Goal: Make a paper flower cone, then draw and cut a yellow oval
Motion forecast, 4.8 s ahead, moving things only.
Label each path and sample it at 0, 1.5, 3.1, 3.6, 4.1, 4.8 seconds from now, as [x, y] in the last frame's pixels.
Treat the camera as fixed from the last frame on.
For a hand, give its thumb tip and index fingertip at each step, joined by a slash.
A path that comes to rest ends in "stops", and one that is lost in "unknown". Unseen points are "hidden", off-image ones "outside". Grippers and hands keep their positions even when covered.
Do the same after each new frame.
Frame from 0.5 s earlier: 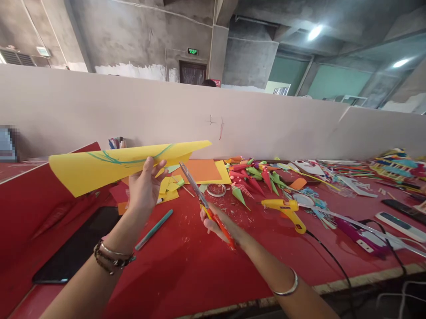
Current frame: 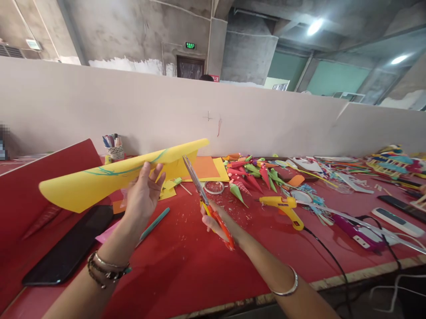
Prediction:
yellow paper sheet with green oval: [123, 173] [147, 181] [161, 173] [163, 171] [170, 180] [173, 173]
scissors with yellow and orange handles: [207, 205] [210, 201] [210, 201] [216, 200] [221, 199] [221, 192]
left hand: [150, 161]/[146, 162] [173, 174]/[170, 172] [157, 174]/[163, 171] [84, 178]/[126, 164] [142, 183]/[144, 181] [145, 186]/[143, 179]
right hand: [200, 219]/[205, 217] [210, 203]/[209, 217] [209, 205]/[210, 220] unknown

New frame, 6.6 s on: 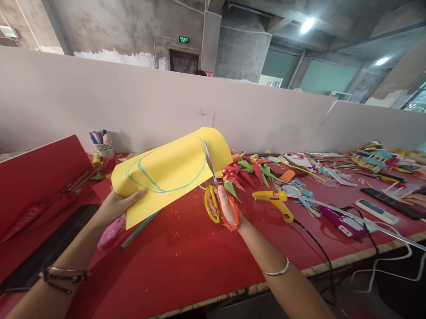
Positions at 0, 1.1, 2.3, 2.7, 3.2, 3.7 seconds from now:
yellow paper sheet with green oval: [170, 168] [163, 170] [153, 170] [144, 167] [147, 173] [148, 173]
left hand: [146, 192]/[145, 183] [135, 195]/[134, 185] [125, 197]/[125, 186] [114, 197]/[117, 185] [111, 203]/[119, 187] [111, 198]/[116, 186]

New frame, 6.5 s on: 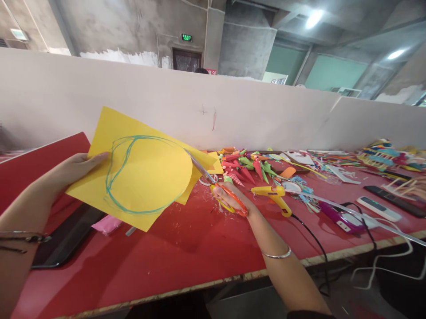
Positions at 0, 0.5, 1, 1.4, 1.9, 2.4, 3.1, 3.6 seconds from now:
yellow paper sheet with green oval: [141, 170] [133, 178] [132, 180] [131, 185] [130, 187] [131, 188] [135, 191] hidden
scissors with yellow and orange handles: [214, 183] [210, 186] [212, 186] [209, 189] [210, 189] [208, 189] [210, 189] [222, 190]
left hand: [113, 157]/[111, 170] [115, 165]/[108, 171] [116, 165]/[109, 170] [117, 168]/[109, 174] [118, 169]/[110, 176] [114, 170]/[108, 175] [119, 171]/[116, 173] unknown
right hand: [213, 188]/[222, 197] [210, 196]/[214, 200] [211, 195]/[219, 200] [208, 202]/[213, 201] [208, 199]/[219, 201] [209, 200]/[216, 202] [208, 197]/[219, 202] [218, 179]/[216, 199]

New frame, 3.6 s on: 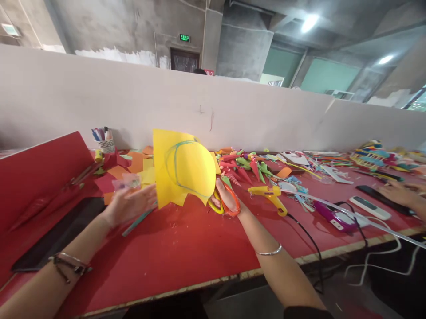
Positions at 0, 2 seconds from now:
scissors with yellow and orange handles: [219, 191] [210, 178]

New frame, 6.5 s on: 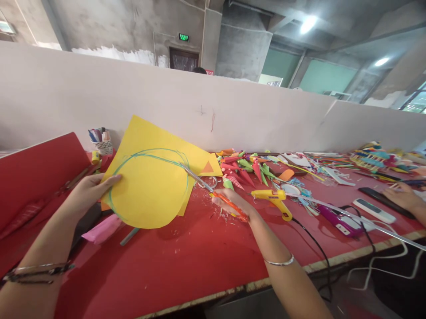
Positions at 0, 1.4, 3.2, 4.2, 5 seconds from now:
yellow paper sheet with green oval: [152, 177] [151, 173] [178, 224] [169, 247] [164, 213]
scissors with yellow and orange handles: [212, 191] [209, 189] [213, 184] [216, 183] [219, 183]
left hand: [124, 179]/[122, 182] [75, 168]/[121, 164] outside/[220, 299] [168, 306]/[182, 270] [131, 246]/[149, 222]
right hand: [210, 202]/[222, 203] [211, 194]/[212, 205] [215, 187]/[210, 201] [218, 184]/[212, 199] [221, 184]/[216, 199]

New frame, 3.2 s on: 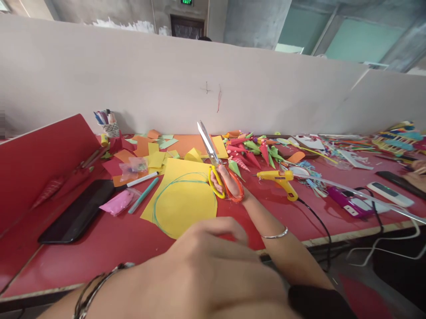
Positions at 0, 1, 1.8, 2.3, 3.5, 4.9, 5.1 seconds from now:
yellow paper sheet with green oval: [182, 199] [175, 219] [168, 189] [155, 174] [125, 132] [135, 143] [140, 138]
scissors with yellow and orange handles: [217, 164] [220, 162] [222, 162] [223, 161] [210, 171] [213, 175] [210, 172]
left hand: outside/[221, 261] [176, 264]/[188, 238] [139, 215]/[154, 196] [138, 190]/[155, 185] [103, 157]/[121, 165] [90, 168]/[108, 179] [97, 164]/[113, 167]
right hand: [219, 166]/[214, 180] [221, 163]/[215, 178] [224, 163]/[220, 178] [227, 163]/[218, 178] [224, 177]/[217, 191] [215, 179]/[208, 174] [212, 182]/[204, 185]

